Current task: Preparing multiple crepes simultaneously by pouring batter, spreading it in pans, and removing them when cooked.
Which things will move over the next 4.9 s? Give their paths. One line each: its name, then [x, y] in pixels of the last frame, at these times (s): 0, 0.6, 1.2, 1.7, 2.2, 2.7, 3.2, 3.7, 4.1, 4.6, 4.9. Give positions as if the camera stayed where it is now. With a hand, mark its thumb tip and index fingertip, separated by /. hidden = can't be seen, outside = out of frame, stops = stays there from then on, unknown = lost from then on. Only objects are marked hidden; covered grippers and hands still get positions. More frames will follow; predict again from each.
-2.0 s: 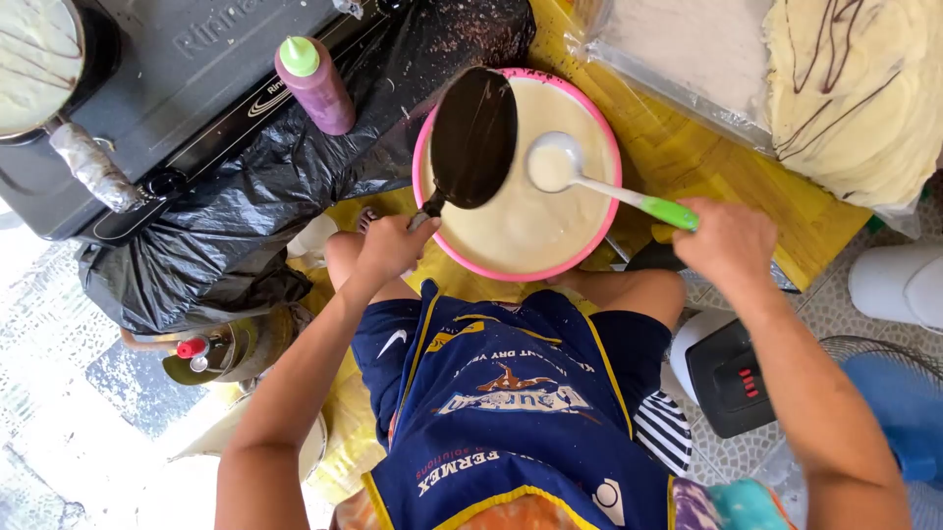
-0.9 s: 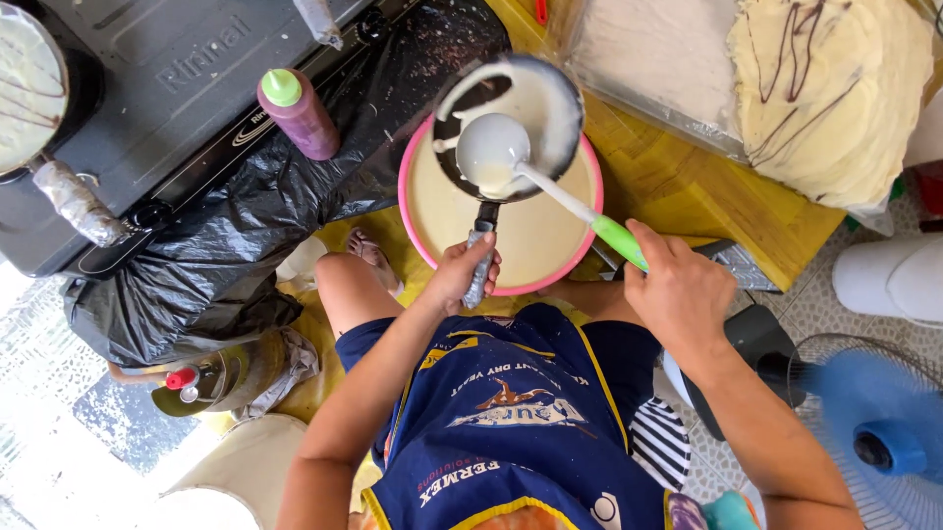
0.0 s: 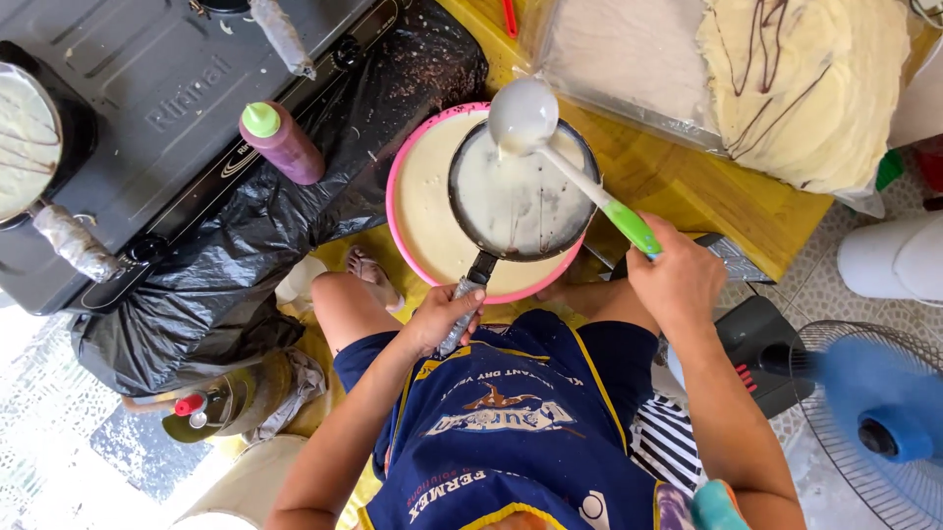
black frying pan with wrapped handle: [523, 187] [466, 186] [485, 183] [455, 169] [449, 163] outside outside [308, 47] stops
black frying pan with wrapped handle: [277, 32] [277, 32] [277, 32] [277, 32] outside outside [808, 20] [814, 20] outside [105, 144] [140, 220]
white ladle with green handle: [578, 177] [592, 197] [563, 253] [552, 277] [561, 281] stops
crepe with chocolate stripes: hidden hidden hidden hidden outside outside [795, 49] [782, 62] [775, 70] stops
left hand: [485, 291]/[481, 310] [443, 289]/[415, 297] [420, 269]/[393, 276] [421, 271]/[394, 281] [446, 255]/[446, 272] outside/[296, 13] outside/[294, 20] [419, 59]/[356, 17] [551, 185]/[524, 132] [283, 314]/[274, 313] [262, 358]/[273, 367]
right hand: [638, 249]/[642, 217] [636, 255]/[642, 233] [604, 287]/[596, 269] [563, 291]/[564, 276] [275, 11]/[281, 43] outside [718, 196]/[733, 208] [790, 168]/[829, 116] [650, 100]/[656, 111] [337, 170]/[361, 116] [250, 151]/[282, 95]

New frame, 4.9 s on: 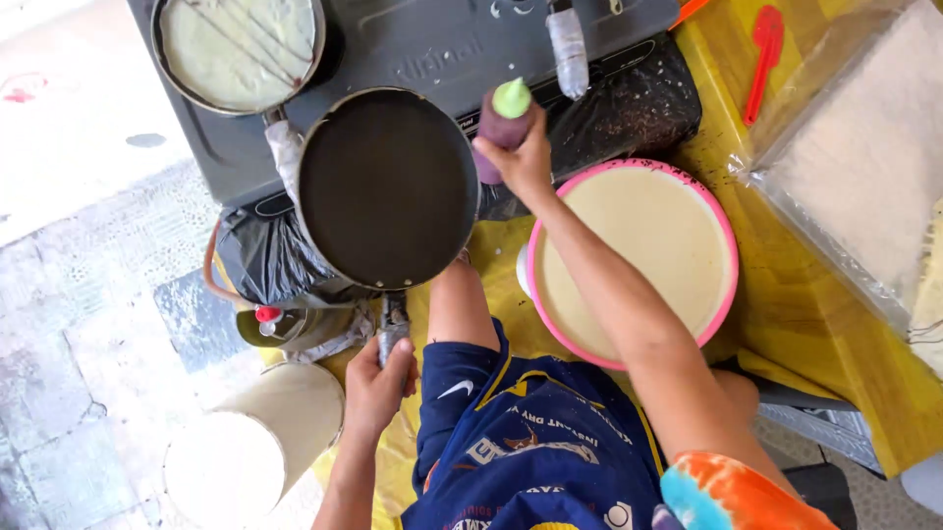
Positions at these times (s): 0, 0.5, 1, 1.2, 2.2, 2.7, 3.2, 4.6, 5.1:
black frying pan with wrapped handle: [387, 188] [630, 291] [643, 273] [469, 190] [602, 261] [646, 240] [648, 225] [715, 277] [705, 255]
white ladle with green handle: [676, 377] [676, 377] [676, 377] [676, 377] [682, 340] [787, 332] [731, 297] [798, 306] [771, 322]
squeeze bottle with green cap: [504, 130] [703, 303] [770, 346] [652, 182] [505, 129] stops
left hand: [405, 342]/[409, 354] [565, 377]/[549, 394] [574, 370]/[556, 384] [487, 353]/[483, 369] [541, 351]/[517, 374] [557, 303]/[521, 302] [581, 283]/[565, 307] [620, 343]/[601, 357] [618, 330]/[602, 350]
right hand: [471, 140]/[523, 98] [681, 328]/[705, 268] [729, 342]/[756, 295] [622, 200]/[671, 151] [698, 352]/[697, 353] [841, 385]/[853, 373] [781, 376]/[797, 347] [814, 391]/[842, 369] [807, 411]/[829, 389]

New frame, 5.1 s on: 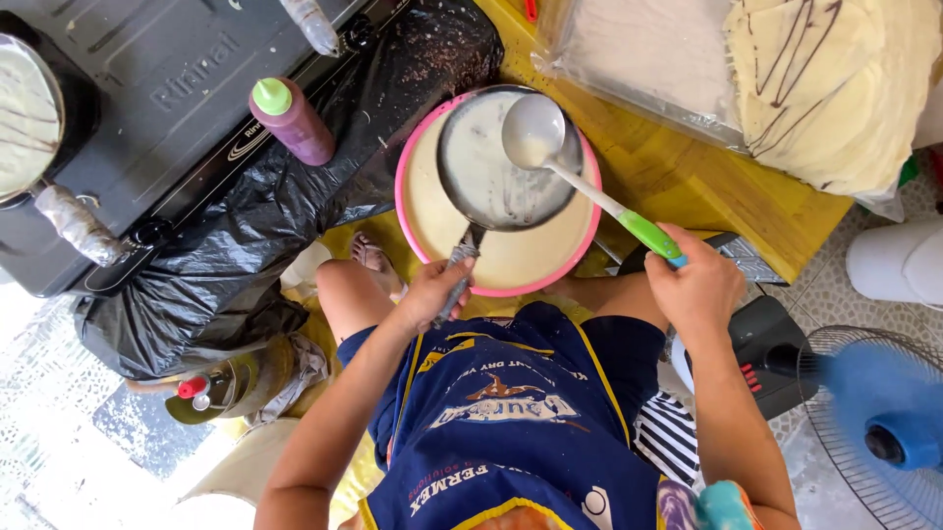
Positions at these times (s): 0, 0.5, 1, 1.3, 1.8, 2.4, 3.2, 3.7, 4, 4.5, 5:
black frying pan with wrapped handle: [508, 158] [492, 169] [488, 175] [493, 157] [489, 170] outside [59, 248] [11, 119] stops
black frying pan with wrapped handle: [21, 115] [21, 115] [21, 115] [21, 115] [21, 115] outside [851, 73] [826, 20] [418, 3] [135, 284] [470, 209]
white ladle with green handle: [592, 193] [583, 231] [572, 266] [563, 277] [567, 278] stops
squeeze bottle with green cap: [293, 122] [293, 122] [293, 122] [293, 122] [293, 122] [293, 122] [293, 122] [293, 122] [293, 122] [293, 111] [540, 252]
crepe with chocolate stripes: [21, 115] [21, 115] [21, 115] [21, 115] [21, 115] outside [625, 7] [803, 69] stops
left hand: [472, 258]/[472, 283] [416, 256]/[386, 265] [432, 248]/[398, 259] [421, 251]/[409, 258] [433, 267]/[434, 285] [64, 195]/[104, 214] [37, 201]/[70, 210] [196, 217]/[198, 209] [497, 222]/[454, 160] [245, 386]/[251, 404] [442, 318]/[433, 339]
right hand: [654, 257]/[663, 229] [630, 265]/[625, 241] [597, 282]/[591, 269] [557, 285]/[566, 279] [87, 207]/[118, 220] [386, 62]/[348, 69] [795, 195]/[841, 167] [818, 144]/[880, 89] [536, 176]/[513, 197] [281, 148]/[313, 70] [501, 272]/[505, 217]

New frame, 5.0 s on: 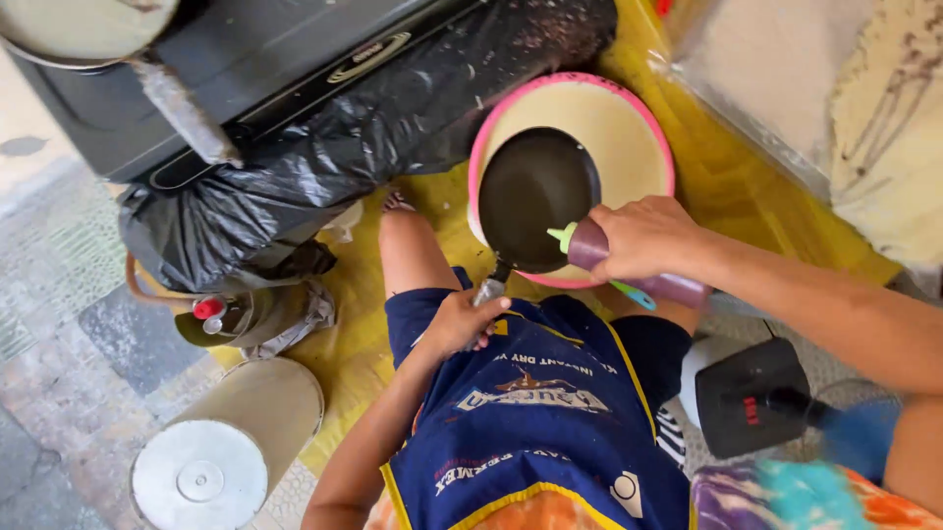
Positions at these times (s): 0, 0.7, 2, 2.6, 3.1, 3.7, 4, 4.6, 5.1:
black frying pan with wrapped handle: [539, 199] [550, 183] [503, 187] [532, 157] [511, 131] [593, 164] [584, 191] [563, 181] [554, 177]
white ladle with green handle: [634, 293] [634, 293] [657, 234] [666, 223] [686, 163] [666, 212] [679, 202] [707, 196] [648, 253]
squeeze bottle with green cap: [631, 261] [694, 211] [399, 56] stops
left hand: [507, 302]/[490, 321] [512, 301]/[503, 316] [495, 285]/[458, 297] [515, 236]/[493, 255] [501, 229]/[498, 258] [575, 237]/[563, 268] [569, 267]/[549, 286] [554, 269]/[521, 276] [524, 242]/[489, 248]
right hand: [588, 272]/[598, 217] [646, 206]/[685, 165] [678, 246]/[678, 248] [713, 284]/[721, 251] [734, 245]/[737, 211] [720, 285]/[727, 253] [708, 272]/[726, 242] [728, 273]/[742, 250] [675, 297]/[672, 277]

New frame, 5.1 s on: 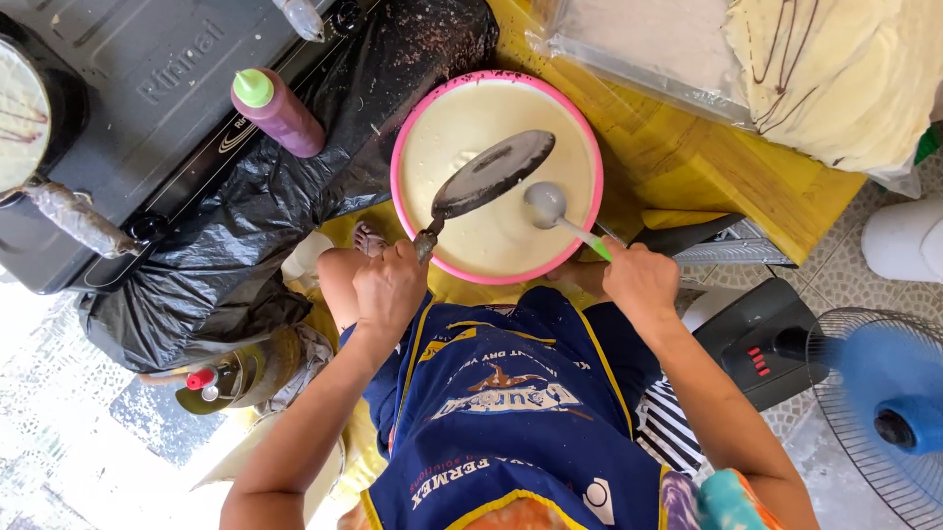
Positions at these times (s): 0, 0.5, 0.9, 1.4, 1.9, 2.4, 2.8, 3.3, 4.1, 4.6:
black frying pan with wrapped handle: [299, 18] [299, 18] [299, 18] outside outside [833, 24] outside outside [310, 193] [476, 199]
black frying pan with wrapped handle: [494, 174] [501, 179] [479, 196] outside outside outside stops
white ladle with green handle: [575, 230] [564, 256] [577, 262] stops
squeeze bottle with green cap: [278, 112] [278, 112] [278, 112] [278, 112] [278, 112] [278, 112] [278, 112] [278, 112] [452, 215] [584, 208]
crepe with chocolate stripes: hidden hidden outside outside [652, 28] [748, 25] [807, 24] stops
left hand: [436, 252]/[403, 266] [433, 247]/[402, 253] [443, 272]/[439, 292] [318, 2]/[336, 34] outside [440, 192]/[477, 219] [481, 207]/[504, 228] [477, 198]/[448, 156] [363, 313]/[359, 334] [469, 307]/[460, 319]
right hand: [610, 267]/[606, 247] [576, 270]/[574, 255] [438, 90]/[441, 80] outside [707, 152]/[669, 131] [823, 169]/[859, 126] [859, 144]/[906, 80] [467, 144]/[437, 192] [410, 248]/[412, 179] [544, 242]/[570, 190]

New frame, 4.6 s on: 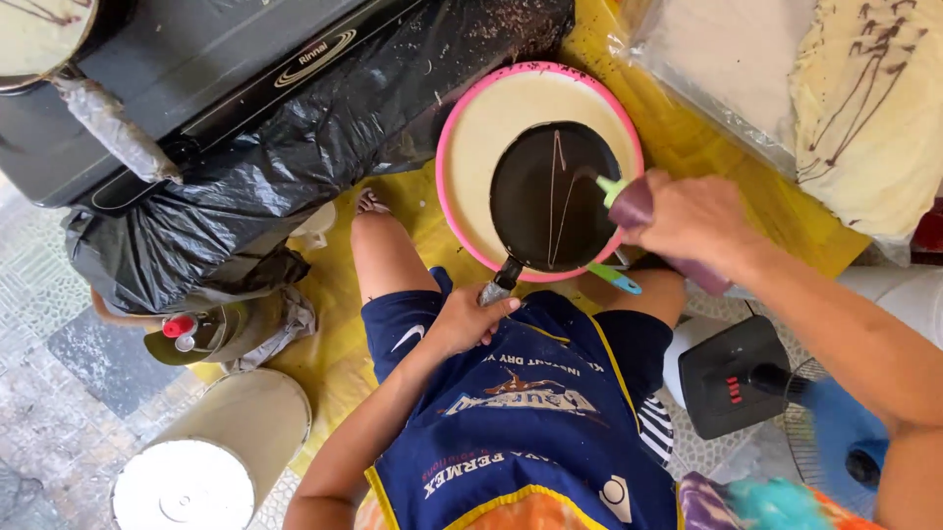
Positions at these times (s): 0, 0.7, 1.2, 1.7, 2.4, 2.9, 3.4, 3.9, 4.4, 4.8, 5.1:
black frying pan with wrapped handle: [556, 197] [126, 132] [553, 163] [703, 253] [555, 137] [510, 184] [536, 146] [551, 141] [539, 122] [621, 130] [623, 171]
white ladle with green handle: [609, 275] [609, 275] [609, 275] [609, 275] [609, 275] [604, 248] [679, 202] [632, 178] [660, 139] [659, 180] [672, 180]
squeeze bottle with green cap: [663, 230] [372, 51] stops
left hand: [518, 302]/[501, 312] [288, 318]/[296, 339] [487, 312]/[468, 324] [606, 338]/[578, 347] [505, 280]/[489, 305] [471, 288]/[449, 310] [475, 230]/[438, 237] [497, 209]/[484, 234] [499, 233]/[501, 257] [562, 214]/[551, 244] [564, 242]/[542, 263]
right hand: [617, 255]/[646, 208] [350, 77]/[389, 14] [681, 190]/[673, 194] [651, 442]/[673, 433] [674, 419]/[694, 399] [614, 251]/[615, 257] [746, 242]/[735, 236] [702, 246]/[700, 213] [725, 220]/[727, 188] [728, 259]/[725, 225] [712, 254]/[727, 223]

